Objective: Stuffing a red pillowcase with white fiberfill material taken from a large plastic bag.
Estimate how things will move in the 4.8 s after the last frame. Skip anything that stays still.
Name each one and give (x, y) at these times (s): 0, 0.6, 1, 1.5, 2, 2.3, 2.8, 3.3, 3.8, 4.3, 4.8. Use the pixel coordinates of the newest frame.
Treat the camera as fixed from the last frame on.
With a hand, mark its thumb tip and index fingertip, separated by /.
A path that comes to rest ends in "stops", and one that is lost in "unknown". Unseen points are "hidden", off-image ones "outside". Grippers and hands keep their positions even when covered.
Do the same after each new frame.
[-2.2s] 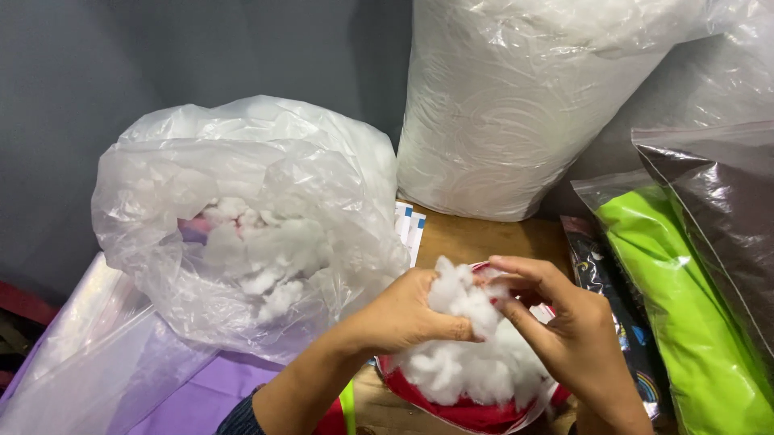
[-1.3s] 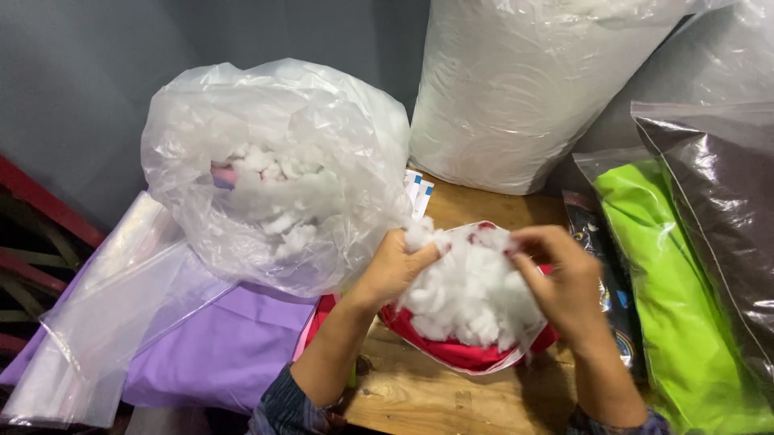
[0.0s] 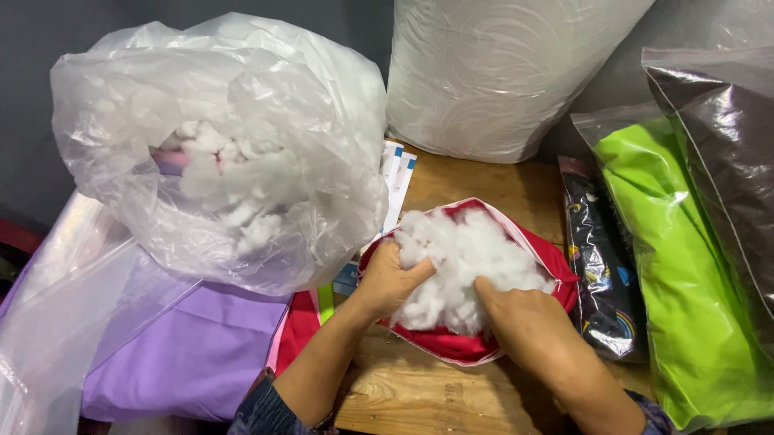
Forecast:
handful of white fiberfill: (417, 244) (418, 250) (409, 257) (366, 240) (328, 228) (341, 236) (377, 245) (399, 247) (411, 248) (380, 248) (385, 250)
left hand: (435, 262)/(428, 272) (433, 266)/(407, 279) (439, 269)/(445, 259) (402, 242)/(401, 236) (358, 230)/(364, 218) (372, 237)/(383, 227) (412, 247)/(414, 234) (427, 253)/(428, 236) (429, 258)/(425, 231) (407, 269)/(403, 252) (407, 275)/(407, 256)
right hand: (508, 318)/(489, 294) (458, 295)/(455, 255) (474, 295)/(471, 234) (545, 242)/(544, 212) (433, 301)/(435, 269) (443, 297)/(437, 254) (427, 312)/(413, 262) (469, 296)/(460, 244) (469, 283)/(461, 261) (549, 235)/(553, 222) (470, 276)/(465, 262)

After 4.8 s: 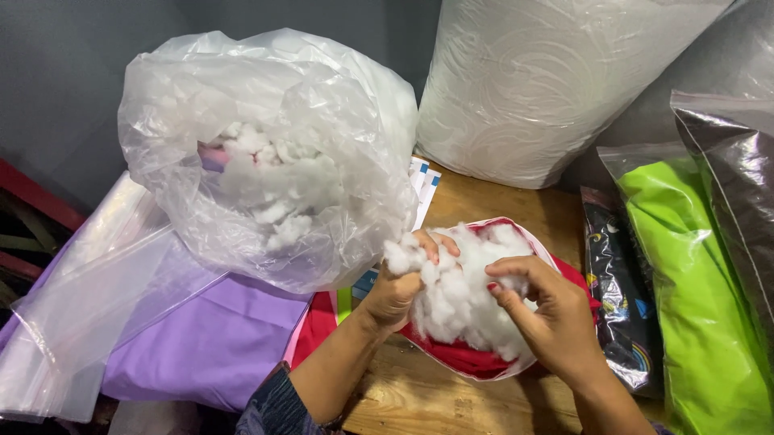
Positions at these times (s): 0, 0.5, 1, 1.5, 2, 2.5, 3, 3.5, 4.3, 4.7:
handful of white fiberfill: (414, 257) (403, 252) (429, 260) (434, 264) (430, 253) (416, 251) (405, 258) (428, 261) (446, 271) (426, 250)
left hand: (432, 283)/(436, 265) (417, 270)/(420, 260) (452, 287)/(455, 250) (458, 292)/(455, 265) (445, 257)/(444, 234) (435, 280)/(431, 248) (404, 282)/(423, 261) (445, 294)/(448, 253) (466, 289)/(472, 248) (440, 269)/(448, 237)
right hand: (494, 290)/(490, 276) (511, 289)/(507, 250) (503, 308)/(499, 258) (516, 283)/(514, 269) (493, 300)/(489, 272) (547, 273)/(542, 260) (482, 312)/(477, 261) (514, 292)/(507, 287) (525, 278)/(515, 271) (567, 272)/(565, 260)

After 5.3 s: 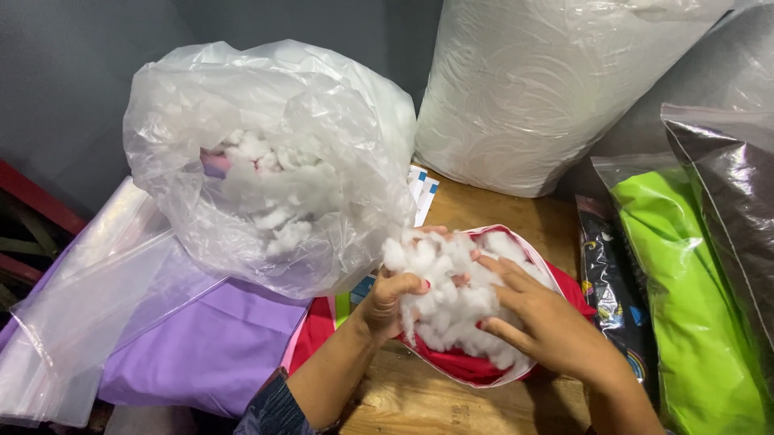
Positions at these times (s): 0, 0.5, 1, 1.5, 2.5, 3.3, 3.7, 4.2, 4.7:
handful of white fiberfill: (422, 260) (434, 266) (434, 263) (444, 273) (405, 258) (435, 268) (443, 282) (445, 272) (452, 287)
left hand: (424, 289)/(446, 233) (442, 295)/(456, 238) (454, 284)/(455, 248) (457, 303)/(466, 262) (442, 266)/(433, 260) (454, 286)/(459, 259) (442, 320)/(477, 257) (466, 286)/(467, 256) (468, 308)/(471, 251)
right hand: (481, 326)/(461, 288) (494, 304)/(496, 292) (504, 306)/(507, 284) (525, 289)/(507, 270) (561, 262)/(547, 259) (471, 320)/(467, 292) (470, 306)/(470, 278) (545, 280)/(547, 260) (504, 294)/(502, 288)

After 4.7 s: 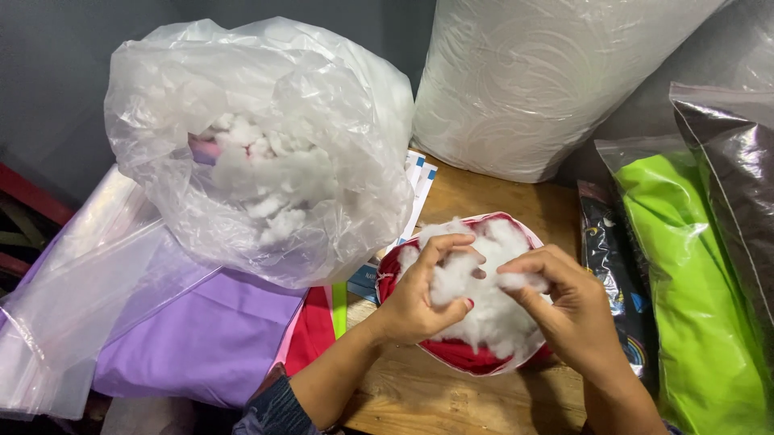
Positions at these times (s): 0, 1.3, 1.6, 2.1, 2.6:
handful of white fiberfill: (451, 278) (450, 267) (463, 271) (449, 261) (443, 266)
left hand: (468, 300)/(471, 241) (454, 290)/(475, 244) (465, 288)/(480, 246) (459, 276)/(469, 229) (458, 281)/(465, 245)
right hand: (504, 284)/(502, 279) (497, 316)/(494, 275) (516, 283)/(505, 269) (536, 265)/(524, 252) (511, 283)/(507, 261)

